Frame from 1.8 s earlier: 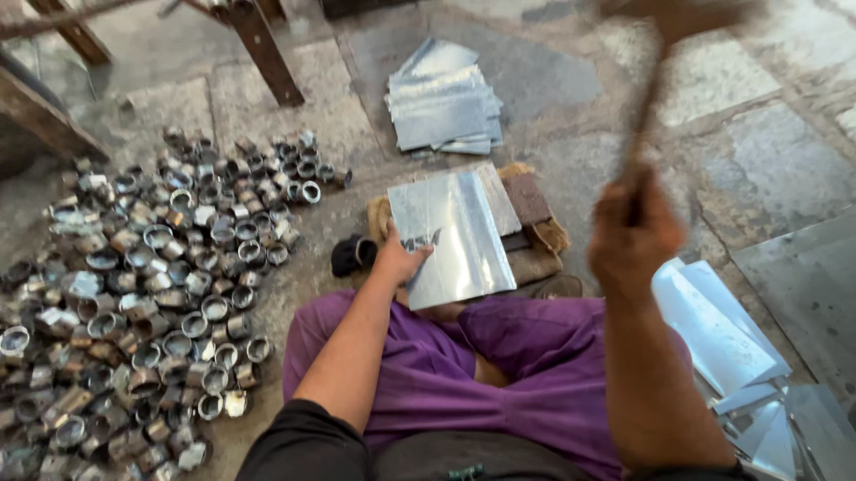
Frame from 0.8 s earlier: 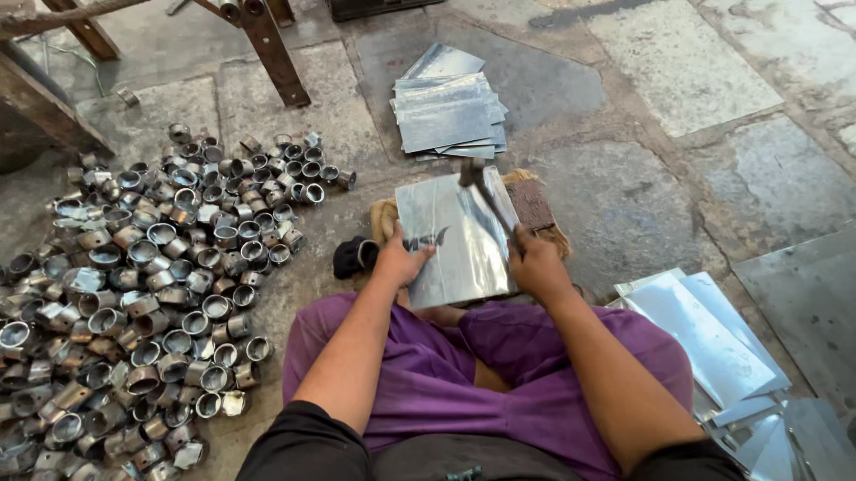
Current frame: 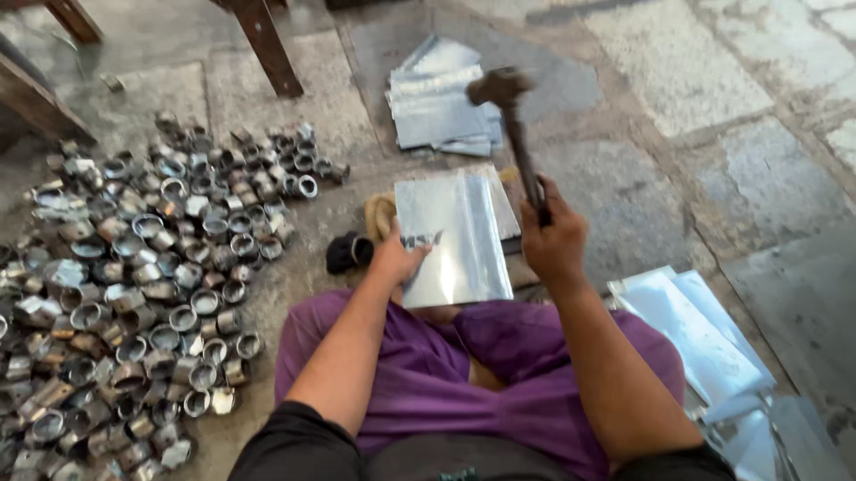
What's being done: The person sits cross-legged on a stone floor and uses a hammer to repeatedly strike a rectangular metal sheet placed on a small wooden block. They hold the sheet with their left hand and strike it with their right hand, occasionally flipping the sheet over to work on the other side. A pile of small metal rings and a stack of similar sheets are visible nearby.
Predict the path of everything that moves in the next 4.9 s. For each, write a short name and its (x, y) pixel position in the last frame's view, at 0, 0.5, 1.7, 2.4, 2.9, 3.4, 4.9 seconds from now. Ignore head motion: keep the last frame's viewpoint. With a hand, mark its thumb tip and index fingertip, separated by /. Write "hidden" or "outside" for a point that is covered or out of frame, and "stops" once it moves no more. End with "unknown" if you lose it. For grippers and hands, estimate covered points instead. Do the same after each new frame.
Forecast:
ball-peen hammer: (516, 138) (519, 150) (475, 185) (493, 181) (479, 214) (616, 202) (488, 239)
rectangular metal sheet with black lettering: (452, 239) (448, 235) (444, 236) (443, 225) (440, 220) (438, 214) (419, 205)
left hand: (427, 249)/(391, 217) (424, 242)/(381, 214) (419, 239)/(388, 217) (416, 227)/(387, 209) (414, 223)/(388, 205) (411, 217)/(383, 204) (397, 207)/(367, 200)
right hand: (527, 207)/(541, 182) (524, 216)/(536, 194) (497, 200)/(501, 185) (501, 217)/(508, 190) (493, 238)/(493, 225) (560, 222)/(573, 199) (498, 271)/(505, 246)

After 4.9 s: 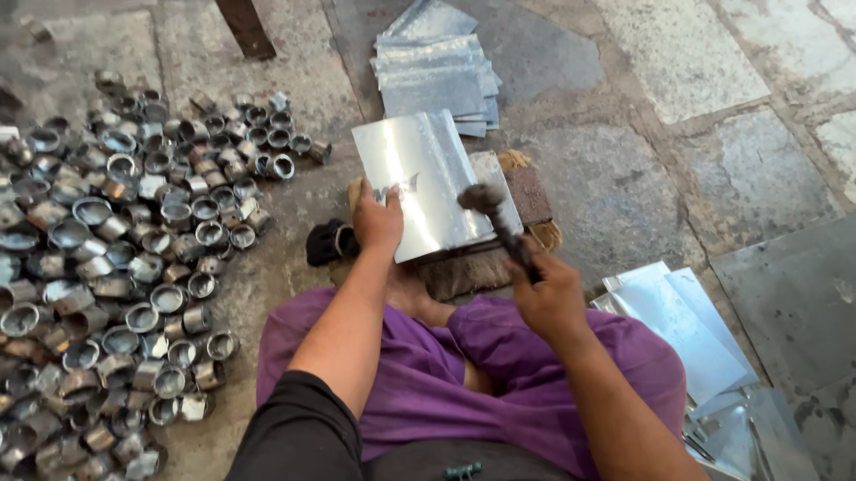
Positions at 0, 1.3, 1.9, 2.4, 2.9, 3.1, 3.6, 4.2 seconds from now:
ball-peen hammer: (503, 230) (687, 236) (705, 238) (609, 201) (544, 210) (734, 221) (632, 172) (649, 171)
rectangular metal sheet with black lettering: (420, 184) (415, 183) (416, 183) (417, 186) (419, 190) (420, 191) (418, 198) (422, 201)
left hand: (396, 186)/(363, 177) (386, 186)/(362, 172) (389, 186)/(366, 174) (390, 190)/(363, 173) (391, 191)/(363, 175) (391, 194)/(366, 176) (390, 199)/(369, 183) (391, 204)/(369, 185)
right hand: (512, 264)/(520, 238) (636, 264)/(657, 232) (646, 269)/(666, 239) (593, 239)/(617, 209) (541, 247)/(561, 219) (662, 255)/(692, 218) (608, 217)/(621, 191) (621, 215)/(631, 194)

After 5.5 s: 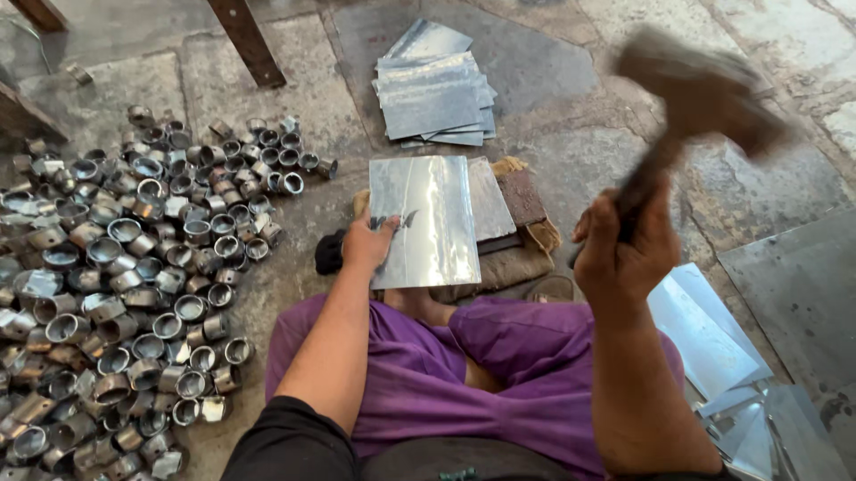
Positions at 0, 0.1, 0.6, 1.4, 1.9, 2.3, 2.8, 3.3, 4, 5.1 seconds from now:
ball-peen hammer: (658, 158) (642, 194) (667, 139) (552, 200) (644, 157) (536, 134) (524, 164) (493, 191) (540, 256) (578, 192)
rectangular metal sheet with black lettering: (424, 222) (424, 223) (427, 227) (424, 237) (424, 234) (423, 234) (428, 245) (434, 241) (429, 186) (403, 199)
left hand: (397, 221)/(375, 208) (402, 224)/(364, 201) (405, 229)/(368, 205) (405, 235)/(367, 206) (404, 234)/(366, 206) (402, 234)/(366, 209) (405, 243)/(370, 218) (410, 238)/(377, 211) (399, 205)/(404, 196) (385, 208)/(363, 202)
right hand: (599, 209)/(630, 174) (590, 218)/(595, 208) (606, 193)/(629, 163) (539, 221)/(550, 200) (594, 198)/(595, 189) (532, 187)/(545, 162) (520, 207)/(530, 184) (495, 224)/(503, 205) (535, 266)/(535, 271) (571, 251)/(593, 217)

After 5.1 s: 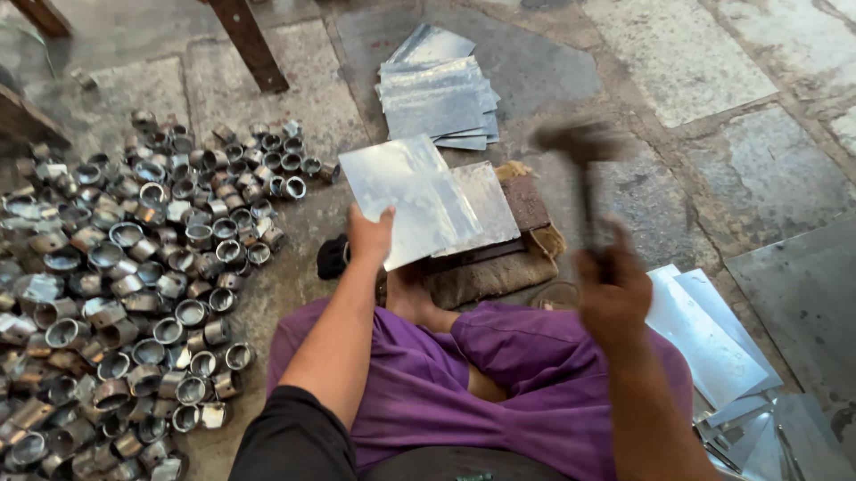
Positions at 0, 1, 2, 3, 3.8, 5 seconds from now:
ball-peen hammer: (587, 194) (503, 246) (591, 205) (644, 139) (523, 196) (630, 149)
rectangular metal sheet with black lettering: (409, 199) (411, 197) (421, 201) (429, 210) (432, 217) (436, 218)
left hand: (391, 208)/(369, 202) (391, 203)/(372, 198) (397, 209)/(379, 199) (403, 218)/(387, 210) (407, 226)/(375, 200) (413, 225)/(381, 204)
right hand: (580, 253)/(603, 220) (515, 276)/(521, 251) (557, 247)/(562, 232) (607, 215)/(607, 191) (518, 224)/(522, 219) (567, 192)/(571, 172)

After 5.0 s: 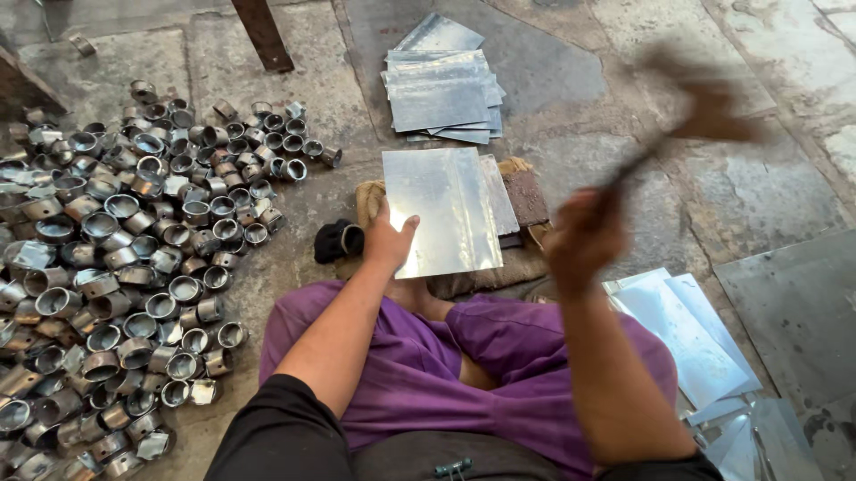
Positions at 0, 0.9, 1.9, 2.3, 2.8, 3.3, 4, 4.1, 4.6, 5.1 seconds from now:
ball-peen hammer: (646, 154) (502, 165) (492, 222) (658, 206) (644, 180) (617, 180) (597, 216) (618, 239) (535, 240) (523, 246)
rectangular metal sheet with black lettering: (440, 211) (439, 207) (446, 206) (443, 206) (436, 201) (432, 200) stops
left hand: (417, 218)/(385, 194) (413, 213)/(392, 195) (417, 209)/(395, 193) (414, 207)/(395, 192) (404, 202)/(395, 191) (397, 202)/(390, 189) stops
right hand: (580, 192)/(585, 173) (520, 226)/(534, 200) (518, 256)/(526, 236) (595, 251)/(600, 243) (591, 252)/(608, 234) (580, 250)/(594, 223) (566, 256)/(580, 232) (566, 264)/(584, 237) (523, 276)/(535, 250) (515, 279)/(525, 252)

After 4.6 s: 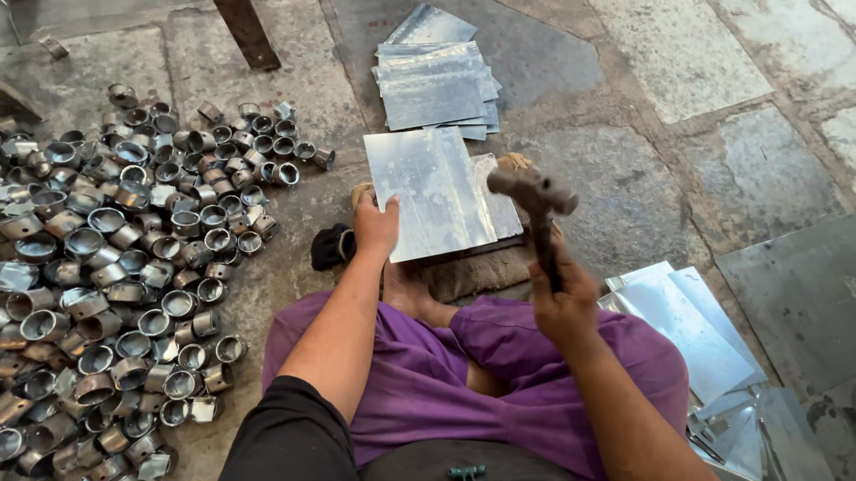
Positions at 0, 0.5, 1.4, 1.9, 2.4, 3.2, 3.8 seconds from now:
ball-peen hammer: (542, 232) (529, 239) (551, 199) (509, 218) (521, 195) (509, 225) (508, 230)
rectangular metal sheet with black lettering: (429, 194) (427, 191) (419, 194) (420, 201) (424, 205) (405, 190) (394, 181)
left hand: (395, 197)/(382, 193) (394, 195)/(379, 189) (386, 196)/(373, 189) (387, 201)/(375, 188) (391, 203)/(378, 190) (360, 194)/(363, 194) (361, 198)/(371, 191)
right hand: (531, 269)/(542, 243) (522, 272)/(531, 245) (551, 247)/(563, 223) (522, 250)/(536, 223) (523, 228)/(533, 206) (506, 247)/(519, 222) (500, 246)/(521, 215)

